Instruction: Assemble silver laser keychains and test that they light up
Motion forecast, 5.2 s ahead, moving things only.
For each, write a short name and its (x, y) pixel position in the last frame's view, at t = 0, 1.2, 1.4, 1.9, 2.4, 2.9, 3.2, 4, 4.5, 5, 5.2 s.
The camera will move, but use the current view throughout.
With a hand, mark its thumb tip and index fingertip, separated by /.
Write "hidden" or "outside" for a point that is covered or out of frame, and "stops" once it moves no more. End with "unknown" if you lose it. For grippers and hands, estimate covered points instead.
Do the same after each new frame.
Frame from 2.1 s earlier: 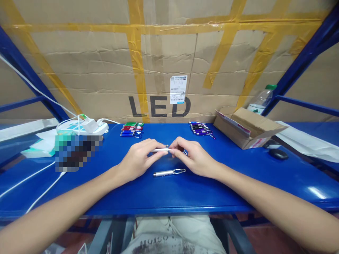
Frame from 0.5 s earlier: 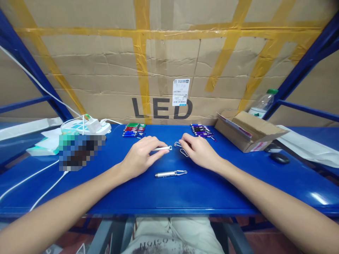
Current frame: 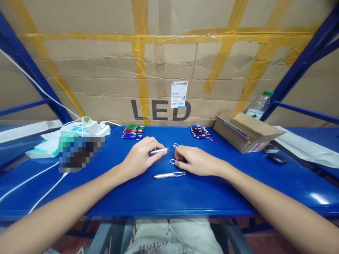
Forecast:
silver carabiner clip: (175, 162) (172, 148) (172, 148) (172, 150) (170, 149) (171, 150) (171, 150) (169, 151) (170, 148) (171, 144) (172, 145)
right hand: (174, 162)/(179, 162) (173, 147)/(170, 150) (172, 146)/(171, 150) (171, 150)/(172, 156) (170, 150)/(174, 157) (171, 150)/(173, 158) (170, 151)/(174, 159) (170, 151)/(174, 160) (171, 148)/(175, 157) (174, 142)/(178, 149) (176, 140)/(180, 145)

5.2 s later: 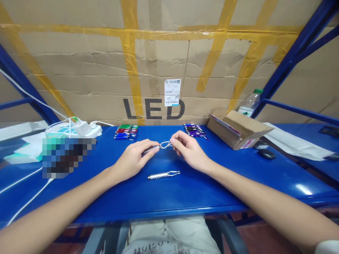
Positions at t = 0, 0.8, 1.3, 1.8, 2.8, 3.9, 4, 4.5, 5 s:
silver laser pointer body: (152, 148) (155, 147) (158, 155) (155, 152) (156, 153) (158, 163) (158, 163) (158, 168) (159, 172)
silver carabiner clip: (166, 145) (170, 144) (170, 151) (168, 148) (169, 152) (171, 163) (171, 163) (172, 168) (172, 170)
left hand: (158, 149)/(161, 147) (157, 148)/(157, 149) (160, 154)/(159, 158) (158, 151)/(156, 154) (159, 152)/(155, 154) (161, 165)/(158, 163) (160, 165)/(158, 164) (162, 167)/(158, 168) (163, 170)/(159, 170)
right hand: (169, 139)/(174, 144) (171, 139)/(170, 140) (168, 142)/(175, 150) (170, 146)/(167, 148) (170, 146)/(172, 151) (172, 158)/(173, 161) (172, 158)/(172, 161) (174, 164)/(175, 166) (169, 166)/(175, 166)

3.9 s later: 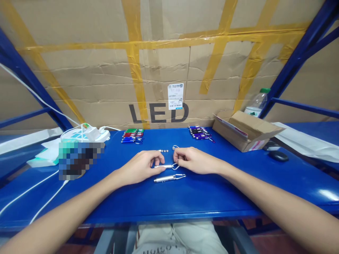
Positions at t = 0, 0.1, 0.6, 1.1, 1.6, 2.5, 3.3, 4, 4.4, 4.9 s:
silver laser pointer body: (163, 167) (163, 167) (164, 171) stops
silver carabiner clip: (176, 166) (176, 166) (177, 171) stops
small button battery: (167, 151) (167, 151) (167, 151) (167, 151) (167, 151) (168, 154) (172, 157) hidden hidden hidden
left hand: (166, 168)/(163, 166) (166, 168)/(163, 167) (167, 170)/(164, 171) (169, 173)/(164, 173) (156, 154)/(157, 148) (157, 149)/(155, 146) (162, 153)/(160, 150) (164, 156)/(164, 152) stops
right hand: (177, 161)/(178, 164) (178, 161)/(177, 164) (180, 167)/(180, 169) (174, 169)/(180, 168) (178, 149)/(174, 148) (173, 153)/(166, 154) (176, 153)/(173, 155) (172, 158)/(174, 160) (173, 158)/(174, 159) (172, 160)/(175, 161)

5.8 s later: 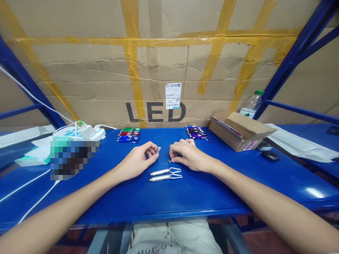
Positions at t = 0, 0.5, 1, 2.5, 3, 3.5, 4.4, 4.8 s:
silver laser pointer body: (156, 151) (157, 151) (156, 151) (156, 155) (157, 155) (160, 158) stops
small button battery: (169, 162) (169, 162) (169, 162) (169, 162) (168, 158) (167, 154) (165, 157) hidden
left hand: (160, 155)/(159, 153) (160, 155)/(159, 153) (161, 155)/(159, 153) (162, 159)/(160, 156) (162, 160)/(161, 156) (163, 160)/(164, 158) stops
right hand: (171, 159)/(174, 159) (174, 161)/(174, 157) (177, 154)/(175, 157) (175, 160)/(168, 156) (171, 162)/(166, 159) (169, 154)/(165, 147) (167, 157)/(163, 149) (167, 158)/(162, 150)

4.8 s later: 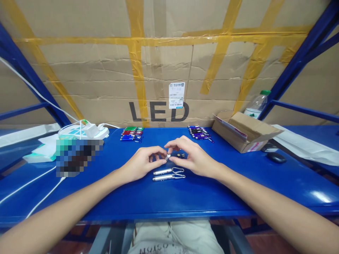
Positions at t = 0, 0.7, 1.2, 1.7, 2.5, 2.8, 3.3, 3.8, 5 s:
small button battery: (179, 155) (177, 156) (168, 154) (168, 156) hidden hidden hidden hidden hidden
small button battery: (183, 155) (183, 155) (183, 155) (183, 155) (175, 151) (172, 150) (168, 156) hidden hidden
right hand: (171, 157)/(165, 150) (177, 160)/(173, 159) (174, 152)/(168, 146) (171, 157)/(166, 150) (180, 156)/(174, 157) (175, 151)/(169, 146) (171, 157)/(166, 151) (180, 147)/(180, 150) (173, 152)/(174, 154)

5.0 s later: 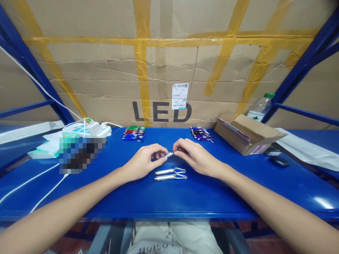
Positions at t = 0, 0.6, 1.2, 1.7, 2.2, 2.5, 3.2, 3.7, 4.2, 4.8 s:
silver laser pointer body: (166, 156) (166, 155) (165, 155) (165, 155) (165, 156) (165, 154) (165, 155) (165, 153) (161, 151) (162, 153)
left hand: (168, 158)/(170, 155) (168, 157)/(169, 158) (167, 156)/(168, 157) (165, 157)/(165, 155) (163, 154)/(164, 159) (167, 156)/(168, 153) (167, 154)/(168, 156) (166, 153)/(168, 155) (166, 151)/(166, 152) (167, 155)/(167, 154)
right hand: (175, 152)/(176, 154) (175, 152)/(176, 154) (175, 155)/(174, 156) (171, 155)/(174, 158) (172, 159)/(175, 160) (171, 151)/(175, 154) (174, 156)/(173, 159) (174, 154)/(174, 156) (181, 150)/(179, 153) (173, 149)/(170, 147)

